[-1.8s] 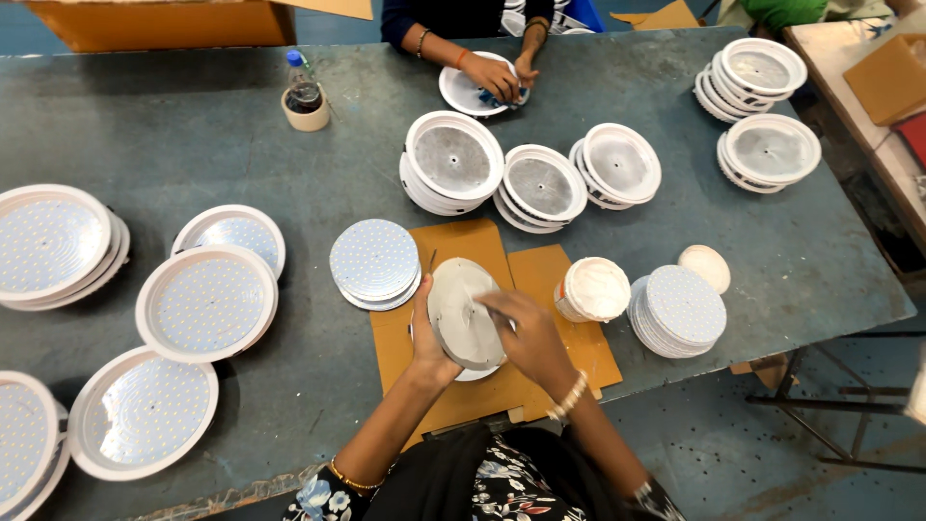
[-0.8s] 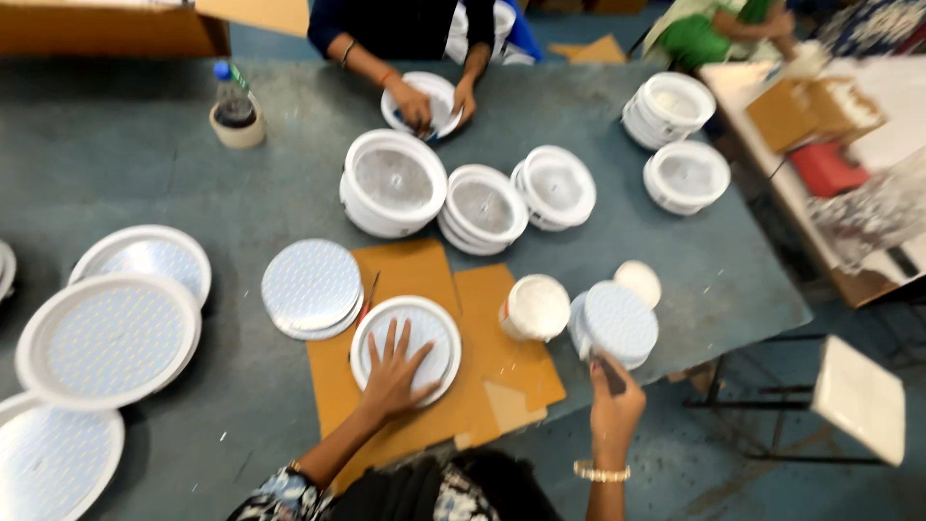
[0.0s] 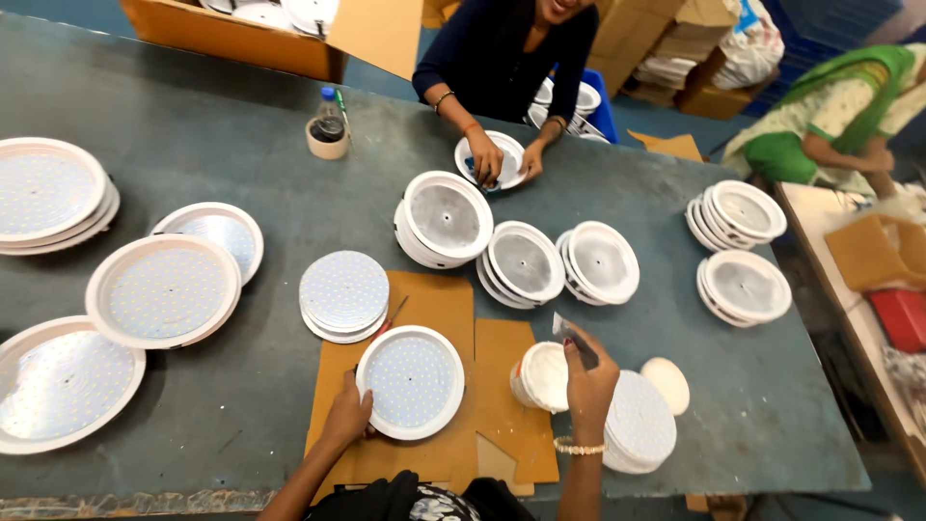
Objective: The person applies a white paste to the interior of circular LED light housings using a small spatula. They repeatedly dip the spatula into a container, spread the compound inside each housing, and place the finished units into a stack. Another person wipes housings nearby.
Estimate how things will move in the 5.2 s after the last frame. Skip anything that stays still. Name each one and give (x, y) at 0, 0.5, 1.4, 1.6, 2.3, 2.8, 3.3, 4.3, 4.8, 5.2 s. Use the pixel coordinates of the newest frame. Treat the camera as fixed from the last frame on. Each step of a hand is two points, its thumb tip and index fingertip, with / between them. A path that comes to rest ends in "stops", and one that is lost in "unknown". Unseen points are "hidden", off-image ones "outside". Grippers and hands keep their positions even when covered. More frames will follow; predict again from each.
round LED board: (411, 381) (322, 402) (221, 408) (221, 409) (226, 396) (57, 381) (35, 368) (68, 345) stops
white circular light housing: (409, 382) (315, 404) (194, 413) (195, 414) (197, 404) (30, 388) (22, 372) (67, 344) stops
small spatula: (573, 337) (597, 382) (480, 326) (485, 332) (496, 331) (504, 331) (490, 354) (547, 399) (606, 400) (623, 389)
left hand: (369, 390)/(360, 376) (276, 416)/(263, 398) (191, 450)/(201, 456) (194, 451)/(201, 459) (191, 441)/(201, 445) (56, 427)/(63, 425) (30, 412)/(41, 415) (242, 349)/(238, 341) (401, 281)/(386, 269) (413, 221)/(391, 193)
right hand: (570, 343)/(571, 327) (590, 383)/(593, 370) (483, 331)/(481, 321) (489, 335)/(487, 325) (497, 334)/(499, 321) (508, 334)/(508, 325) (492, 360)/(492, 349) (547, 401)/(546, 391) (605, 402)/(607, 388) (621, 394)/(620, 384)

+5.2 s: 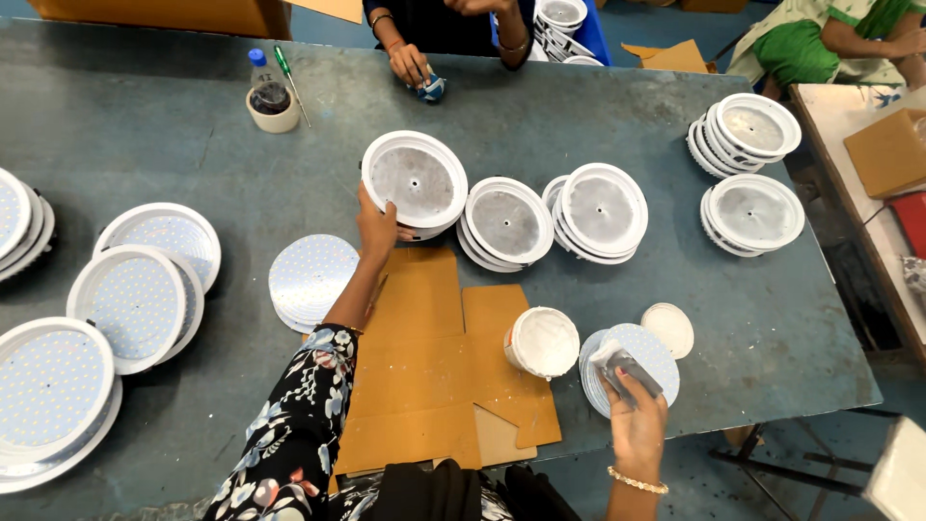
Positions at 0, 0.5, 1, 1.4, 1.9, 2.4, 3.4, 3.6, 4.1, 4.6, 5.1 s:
white circular light housing: (414, 179) (410, 346) (395, 374) (398, 373) (398, 374) (399, 374) (410, 376) (409, 382) (409, 386) (414, 379) (420, 369)
small spatula: (625, 370) (607, 360) (541, 330) (557, 325) (559, 328) (558, 338) (413, 376) (423, 369) (428, 350) (396, 385) (427, 373)
left hand: (391, 205)/(364, 176) (363, 351)/(359, 316) (344, 363)/(355, 360) (339, 361)/(352, 374) (343, 362)/(354, 373) (360, 343)/(369, 338) (372, 331)/(377, 350) (377, 340)/(379, 349) (390, 349)/(385, 353) (395, 336)/(390, 344) (396, 318)/(396, 334)
right hand: (624, 376)/(622, 365) (605, 364)/(603, 350) (537, 340)/(544, 317) (543, 333)/(568, 319) (546, 330)/(569, 326) (550, 338)/(566, 329) (414, 411)/(412, 385) (435, 381)/(435, 371) (426, 355)/(427, 351) (402, 406)/(385, 382) (448, 396)/(436, 377)

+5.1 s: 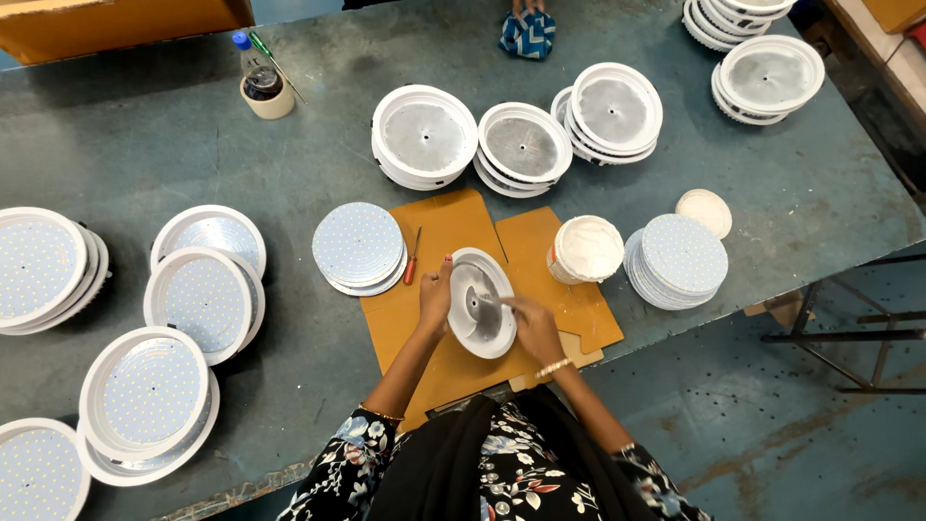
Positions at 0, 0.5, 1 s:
small spatula: (489, 300) (491, 323) (526, 289)
right hand: (515, 315)/(499, 301) (498, 334)/(492, 328) (522, 285)/(521, 282)

